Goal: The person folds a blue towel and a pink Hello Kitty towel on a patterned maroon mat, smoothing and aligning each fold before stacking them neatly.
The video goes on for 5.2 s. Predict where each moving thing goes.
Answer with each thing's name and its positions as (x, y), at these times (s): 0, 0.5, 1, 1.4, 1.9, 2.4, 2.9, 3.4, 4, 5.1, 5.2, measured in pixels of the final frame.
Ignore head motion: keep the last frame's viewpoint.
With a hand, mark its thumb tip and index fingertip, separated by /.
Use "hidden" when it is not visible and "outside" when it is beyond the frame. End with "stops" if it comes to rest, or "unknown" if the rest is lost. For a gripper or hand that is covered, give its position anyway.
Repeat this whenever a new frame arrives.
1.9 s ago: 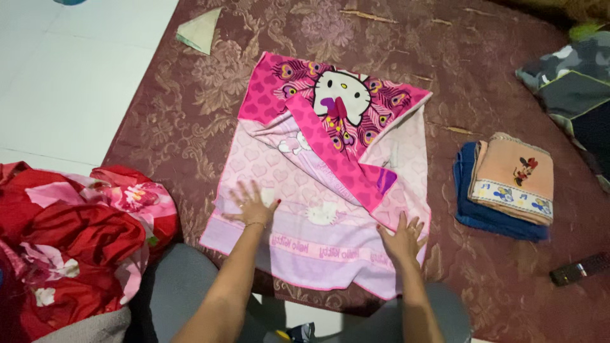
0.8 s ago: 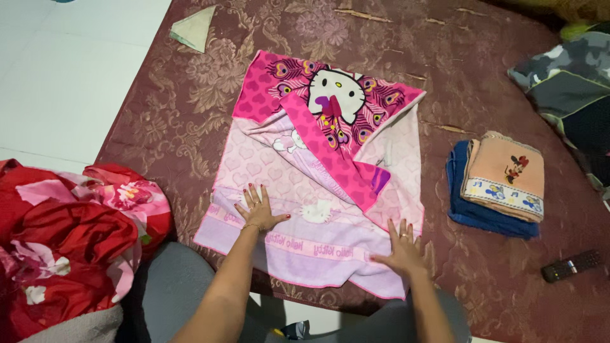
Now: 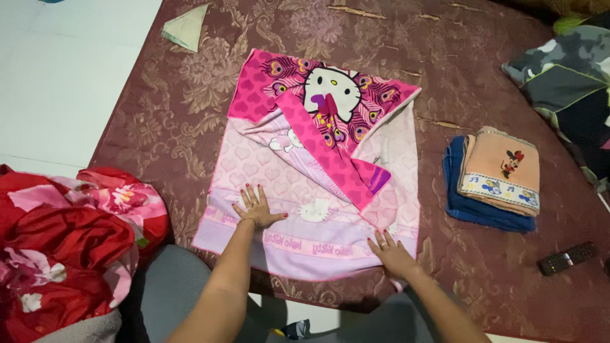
left hand: (287, 217)/(257, 185) (285, 225)/(259, 187) (285, 225)/(259, 187) (275, 222)/(264, 187) (262, 184)/(258, 171) (259, 177)/(249, 161) (274, 194)/(263, 172) (282, 219)/(268, 181) (284, 187)/(279, 152) (303, 177)/(313, 169) (302, 176)/(310, 169)
right hand: (383, 268)/(369, 238) (395, 277)/(400, 274) (300, 233)/(309, 198) (289, 228)/(307, 198) (245, 257)/(255, 238) (245, 224)/(245, 218) (266, 236)/(264, 242) (338, 184)/(342, 170) (342, 175)/(342, 174) (403, 202)/(408, 199) (428, 213)/(432, 213)

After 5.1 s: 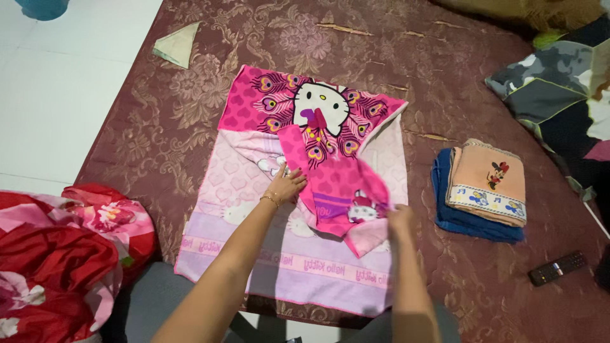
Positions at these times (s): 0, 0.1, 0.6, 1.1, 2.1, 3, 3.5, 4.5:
left hand: (297, 189)/(307, 181) (296, 188)/(304, 181) (295, 189)/(303, 181) (280, 189)/(289, 165) (282, 188)/(286, 170) (285, 179)/(290, 164) (213, 208)/(209, 199) (268, 224)/(246, 189)
right hand: (396, 213)/(401, 210) (422, 223)/(425, 224) (329, 218)/(340, 198) (300, 207)/(308, 184) (341, 220)/(359, 198) (340, 226)/(356, 205) (340, 226)/(357, 205) (360, 253)/(366, 220)

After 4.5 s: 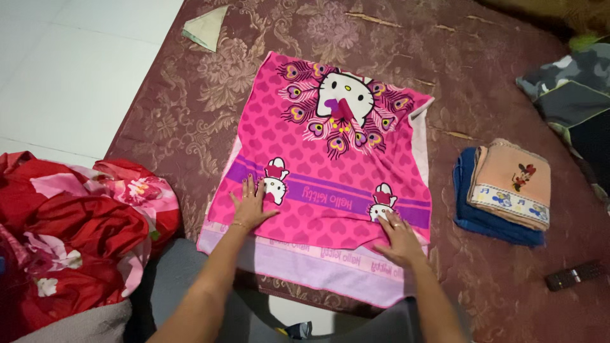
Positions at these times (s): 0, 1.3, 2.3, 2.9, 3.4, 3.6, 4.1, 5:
left hand: (282, 213)/(261, 177) (222, 230)/(244, 208) (311, 218)/(306, 194) (278, 199)/(266, 183) (297, 207)/(290, 186) (285, 209)/(280, 188) (281, 218)/(279, 198) (291, 244)/(289, 203)
right hand: (371, 247)/(380, 216) (402, 258)/(394, 254) (336, 226)/(344, 208) (396, 211)/(420, 210) (356, 215)/(371, 197) (381, 222)/(400, 211) (340, 269)/(340, 237) (382, 216)/(381, 209)

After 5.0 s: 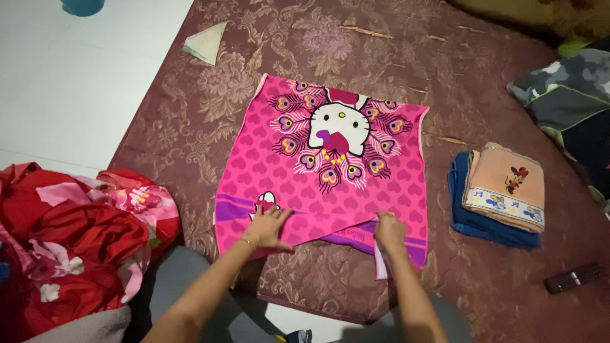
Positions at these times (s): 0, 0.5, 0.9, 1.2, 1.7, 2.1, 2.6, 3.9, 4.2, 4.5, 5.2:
pink Hello Kitty towel: (326, 173) (324, 169) (325, 167) (333, 151) (332, 149) (330, 154) (330, 172) (319, 212) stops
left hand: (289, 250)/(287, 209) (236, 214)/(254, 204) (231, 169)/(235, 170) (240, 126)/(238, 126) (273, 204)/(266, 174) (249, 185)/(255, 175) (245, 206)/(246, 207) (290, 212)/(275, 180) (291, 212)/(275, 179) (290, 214)/(275, 180) (277, 213)/(278, 192)
right hand: (379, 220)/(378, 213) (401, 226)/(399, 222) (410, 207)/(409, 208) (417, 165)/(418, 163) (356, 227)/(371, 200) (399, 223)/(387, 202) (401, 247)/(389, 236) (399, 207)/(413, 197) (413, 212)/(422, 201) (384, 208)/(398, 195) (379, 230)/(389, 220)

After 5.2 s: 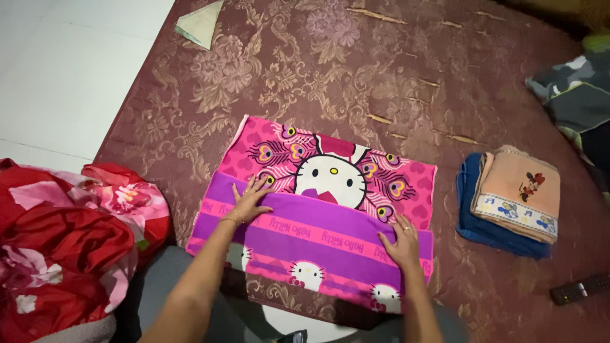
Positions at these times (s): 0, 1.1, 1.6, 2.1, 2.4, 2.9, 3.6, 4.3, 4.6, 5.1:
pink Hello Kitty towel: (320, 212) (318, 216) (316, 222) (316, 225) (317, 227) (315, 225) (313, 228) (327, 167) (324, 174) (324, 176)
left hand: (272, 215)/(273, 193) (269, 218)/(256, 177) (268, 221)/(256, 180) (269, 216)/(254, 181) (267, 215)/(253, 181) (256, 201)/(246, 180) (275, 169)/(289, 159) (268, 97)/(267, 84) (268, 136)/(271, 120) (260, 191)/(252, 172)
right hand: (379, 235)/(390, 225) (358, 173)/(372, 151) (360, 198)/(363, 191) (370, 232)/(374, 218) (380, 220)/(381, 208) (382, 231)/(389, 216) (380, 206)/(379, 200) (423, 133)/(435, 120) (384, 183)/(396, 170) (381, 224)/(398, 211)

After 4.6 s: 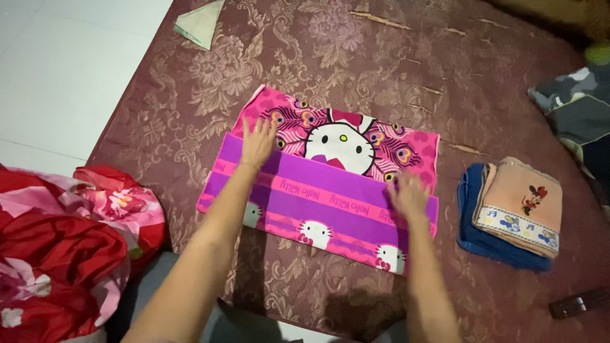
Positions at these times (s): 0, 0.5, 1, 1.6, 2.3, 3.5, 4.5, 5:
left hand: (271, 135)/(274, 119) (261, 191)/(253, 172) (231, 182)/(214, 169) (223, 182)/(208, 182) (222, 192)/(201, 192) (291, 212)/(281, 183) (316, 212)/(302, 173) (317, 213)/(301, 173)
right hand: (388, 187)/(399, 174) (383, 228)/(401, 215) (414, 229)/(436, 231) (423, 236)/(429, 237) (419, 244)/(432, 248) (366, 226)/(386, 208) stops

